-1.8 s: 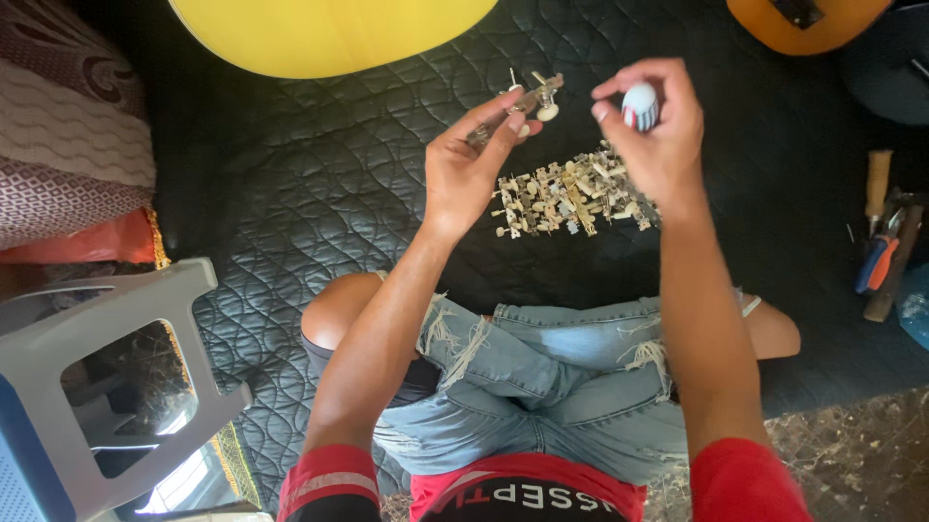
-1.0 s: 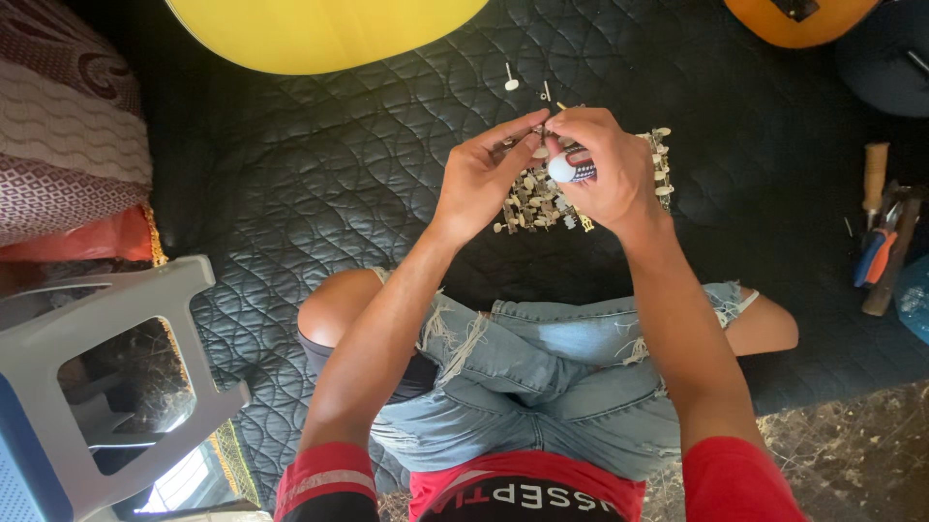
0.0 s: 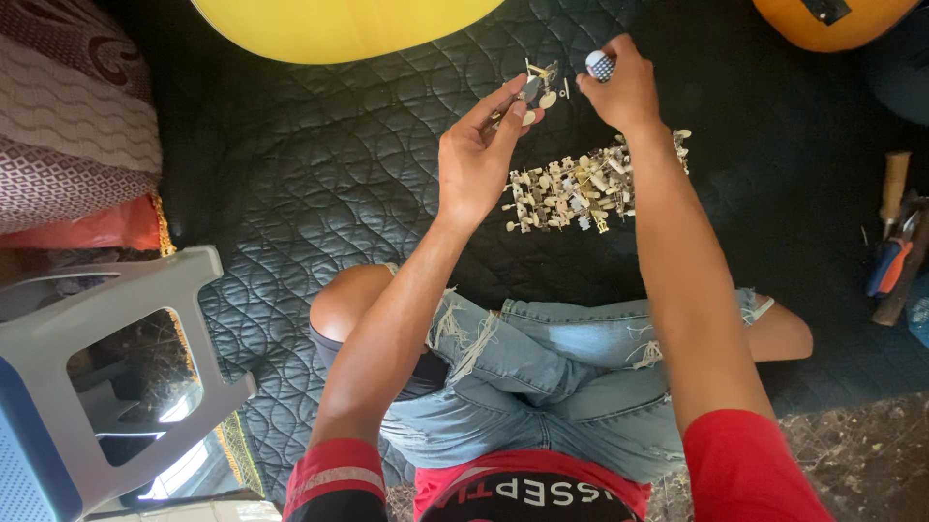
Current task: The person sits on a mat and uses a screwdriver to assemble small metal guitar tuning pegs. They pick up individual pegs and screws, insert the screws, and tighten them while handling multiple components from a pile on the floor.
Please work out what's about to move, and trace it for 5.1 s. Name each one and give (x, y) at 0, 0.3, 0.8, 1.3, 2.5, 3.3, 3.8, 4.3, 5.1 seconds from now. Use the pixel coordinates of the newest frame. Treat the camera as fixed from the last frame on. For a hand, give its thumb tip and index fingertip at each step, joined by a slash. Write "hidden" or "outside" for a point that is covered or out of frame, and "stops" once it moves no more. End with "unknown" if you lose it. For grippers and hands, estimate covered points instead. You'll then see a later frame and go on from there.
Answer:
metal guitar tuner plate: (520, 100) (529, 99) (541, 122) (535, 125) (547, 119) (535, 122) (502, 75) (511, 76) (515, 83)
stars-and-stripes screwdriver: (599, 67) (633, 62) (583, 156) (569, 164) (603, 140) (609, 130) (617, 47) (597, 55) (609, 56)
tuning key with cream knob: (527, 116) (532, 120) (544, 136) (542, 136) (541, 145) (529, 154) (502, 106) (512, 107) (516, 113)
small metal tuner gear: hidden hidden hidden hidden (585, 109) (576, 113) (536, 50) (547, 53) (552, 61)
left hand: (519, 110)/(522, 78) (522, 110)/(528, 81) (536, 126)/(548, 97) (533, 123)/(551, 100) (529, 128)/(551, 109) (511, 137)/(542, 106) (478, 95)/(494, 62) (487, 96)/(508, 66) (493, 100)/(513, 70)
right hand: (578, 77)/(601, 58) (612, 69)/(620, 50) (552, 148)/(561, 109) (546, 148)/(553, 111) (564, 126)/(557, 105) (583, 111)/(574, 94) (600, 53)/(598, 53) (583, 65)/(597, 71) (596, 73)/(595, 68)

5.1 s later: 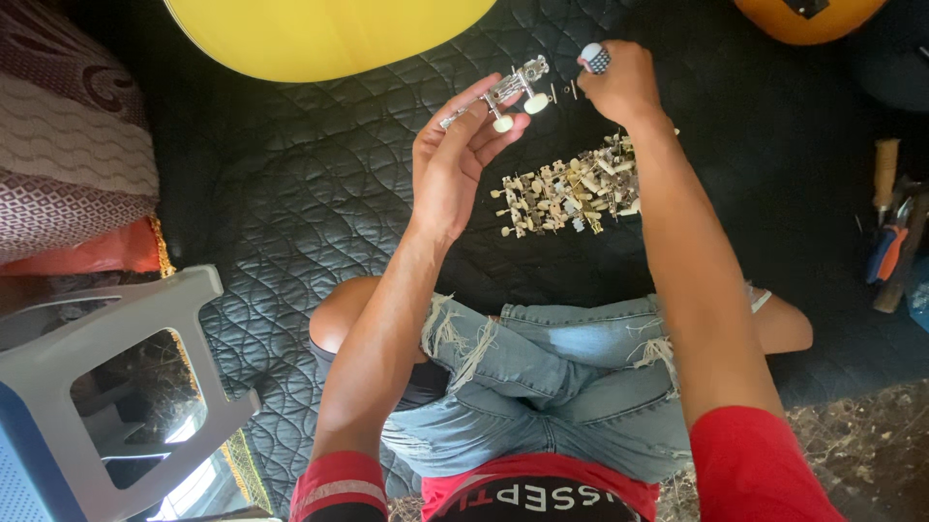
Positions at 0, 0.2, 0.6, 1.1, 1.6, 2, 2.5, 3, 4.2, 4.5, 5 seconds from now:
metal guitar tuner plate: (498, 91) (513, 97) (537, 113) (547, 116) (551, 117) (551, 118) (552, 118) (554, 118) (481, 64) stops
stars-and-stripes screwdriver: (594, 59) (628, 76) (588, 164) (586, 172) (595, 173) (599, 178) (602, 181) (602, 187) (578, 49) (549, 55) (544, 60)
tuning key with cream knob: (501, 120) (514, 123) (536, 135) (547, 138) (555, 138) (560, 139) (562, 139) (566, 142) (545, 53) (532, 74) (530, 78)
small metal tuner gear: (533, 68) (546, 75) (568, 90) (580, 92) (584, 90) (583, 90) (577, 84) (577, 84) (490, 32) stops
left hand: (477, 108)/(496, 78) (490, 112)/(509, 82) (521, 127)/(535, 98) (531, 134)/(544, 103) (542, 135)/(551, 112) (538, 139)/(539, 116) (537, 140)/(540, 121) (541, 147)/(543, 127) (472, 103)/(479, 90) (470, 100)/(474, 83) (469, 103)/(474, 83)
right hand: (582, 76)/(580, 71) (595, 79)/(592, 68) (541, 151)/(549, 138) (548, 154)/(548, 142) (557, 153)/(566, 139) (564, 149)/(575, 137) (571, 146)/(579, 137) (568, 148)/(576, 141) (551, 57)/(557, 68) (534, 69)/(541, 79) (532, 69)/(548, 81)

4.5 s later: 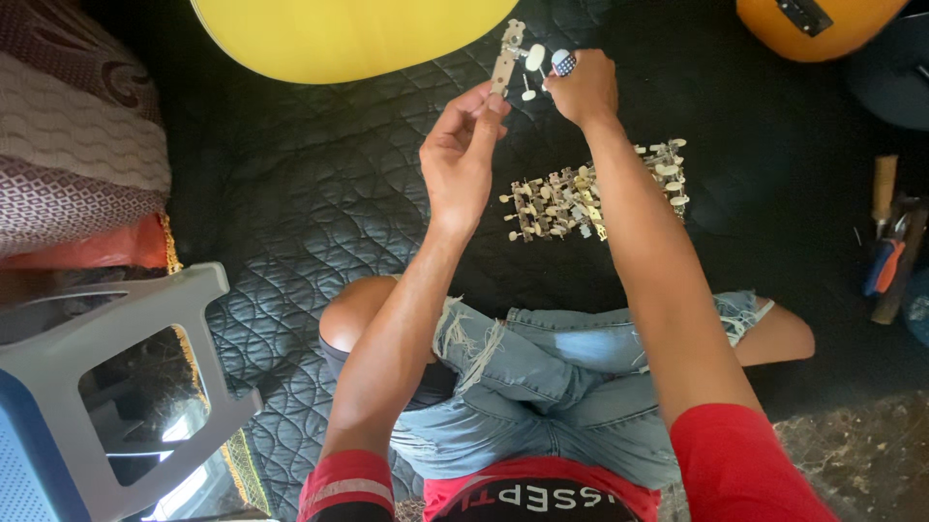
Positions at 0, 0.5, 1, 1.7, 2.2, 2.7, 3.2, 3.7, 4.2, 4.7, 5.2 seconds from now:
metal guitar tuner plate: (504, 70) (504, 69) (509, 70) (511, 68) (533, 79) (614, 164) (595, 179) (574, 166) (575, 156) stops
stars-and-stripes screwdriver: (563, 64) (557, 68) (547, 74) (540, 85) (584, 99) (689, 184) (652, 201) (725, 201) (665, 193) (660, 190) (657, 190)
small metal tuner gear: (514, 35) (513, 37) (521, 39) (521, 36) (546, 47) (640, 149) (601, 174) (578, 158) (578, 149) (577, 154) (579, 156)
left hand: (494, 105)/(498, 89) (493, 107)/(497, 88) (498, 108)/(501, 90) (500, 106)/(504, 92) (516, 113)/(520, 95) (595, 184)/(601, 167) (593, 198)/(596, 179) (576, 178)/(575, 170) (578, 168)/(561, 143) (577, 173)/(566, 132) (578, 174)/(574, 142)
right hand: (548, 77)/(554, 87) (545, 77)/(561, 89) (538, 82)/(553, 94) (538, 97)/(544, 92) (552, 95)/(558, 85) (643, 169)/(658, 139) (617, 195)/(622, 171) (738, 185)/(717, 163) (661, 198)/(695, 178) (657, 197)/(688, 177) (652, 196)/(682, 176)

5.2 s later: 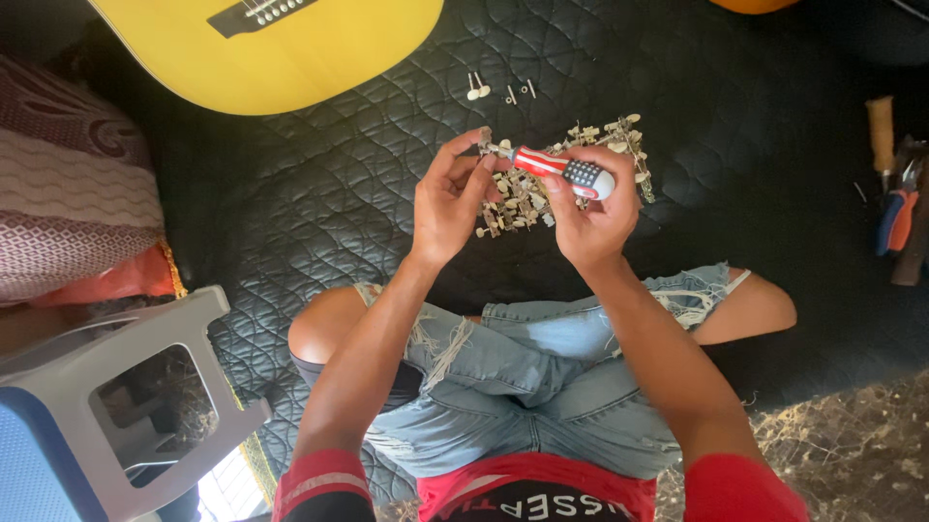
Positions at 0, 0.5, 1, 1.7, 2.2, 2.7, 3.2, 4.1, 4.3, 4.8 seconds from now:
metal guitar tuner plate: (485, 149) (468, 148) (466, 147) (466, 150) (466, 155) (463, 156) (457, 170) stops
stars-and-stripes screwdriver: (557, 170) (539, 169) (536, 172) (539, 182) (536, 188) (531, 193) (539, 187) (539, 178) stops
small metal tuner gear: (486, 146) (471, 142) (469, 141) (469, 147) (469, 152) (466, 150) (472, 156) stops
left hand: (486, 164)/(480, 133) (467, 158)/(461, 124) (472, 156)/(464, 125) (471, 163)/(463, 129) (463, 170)/(462, 132) (467, 164)/(462, 130) (475, 166)/(468, 137) (483, 169)/(476, 140) stops
right hand: (553, 176)/(580, 153) (538, 177)/(559, 153) (530, 180)/(550, 159) (541, 190)/(558, 166) (534, 192)/(548, 172) (535, 204)/(540, 177) (539, 194)/(574, 163) (546, 186)/(566, 149) (541, 191)/(565, 151) (540, 195)/(566, 149)

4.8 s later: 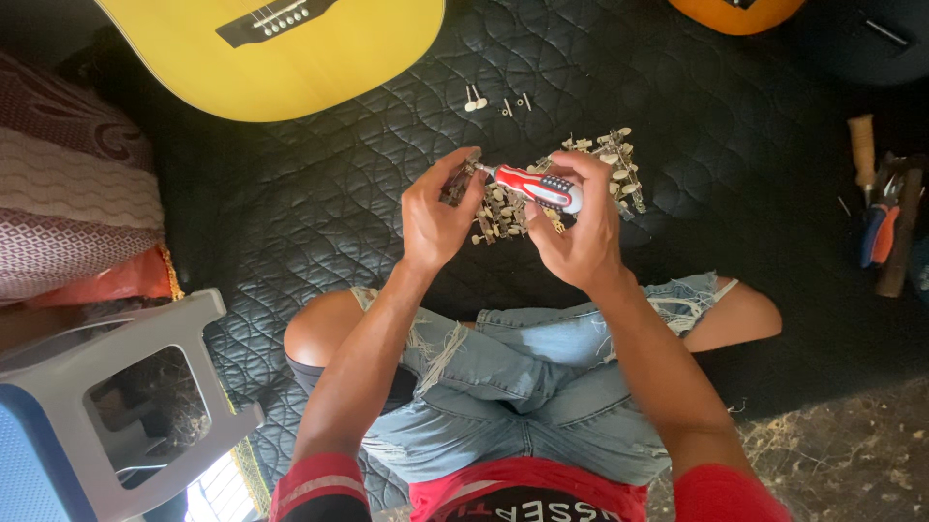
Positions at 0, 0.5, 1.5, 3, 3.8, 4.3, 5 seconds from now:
metal guitar tuner plate: (459, 181) (456, 180) (453, 178) (454, 178) (453, 178) (454, 174) (387, 131)
stars-and-stripes screwdriver: (533, 186) (532, 191) (526, 190) (528, 186) (526, 189) (536, 178) (625, 152)
small metal tuner gear: (470, 165) (469, 166) (468, 160) (472, 161) (471, 160) (472, 157) (433, 98)
left hand: (483, 177)/(473, 151) (478, 180)/(470, 156) (473, 176)/(468, 153) (478, 177)/(470, 154) (474, 172)/(468, 147) (476, 169)/(468, 143) (400, 136)/(397, 124)
right hand: (533, 201)/(558, 158) (534, 201)/(555, 157) (521, 210)/(546, 167) (528, 199)/(558, 156) (524, 202)/(560, 152) (539, 195)/(555, 165) (658, 140)/(638, 138)

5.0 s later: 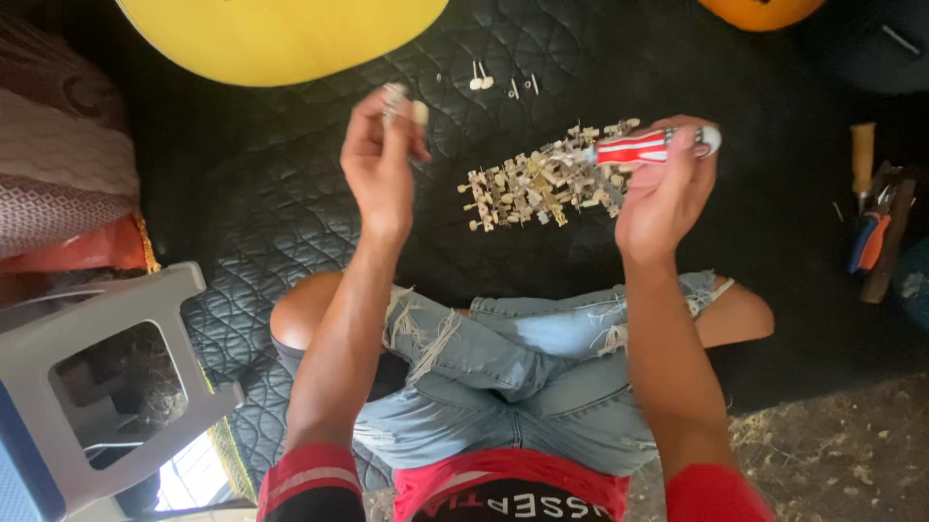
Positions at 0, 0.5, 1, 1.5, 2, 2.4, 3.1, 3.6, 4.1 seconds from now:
metal guitar tuner plate: (393, 107) (324, 94) (288, 81) (318, 98) (320, 102) (325, 102) (331, 101) (339, 100) (344, 98)
stars-and-stripes screwdriver: (644, 146) (532, 115) (501, 127) (473, 92) (442, 81) (439, 84) (532, 27) (557, 62) (578, 50)
left hand: (408, 113)/(404, 100) (334, 96)/(337, 84) (285, 85)/(295, 76) (284, 93)/(317, 73) (289, 95)/(321, 73) (299, 91)/(328, 77) (308, 89)/(334, 75) (314, 86)/(342, 75) (320, 89)/(348, 77)
right hand: (682, 136)/(658, 133) (522, 114)/(514, 97) (511, 131)/(513, 136) (475, 115)/(479, 111) (440, 85)/(453, 78) (457, 87)/(453, 86) (524, 42)/(534, 43) (544, 77)/(568, 83) (557, 67)/(573, 74)

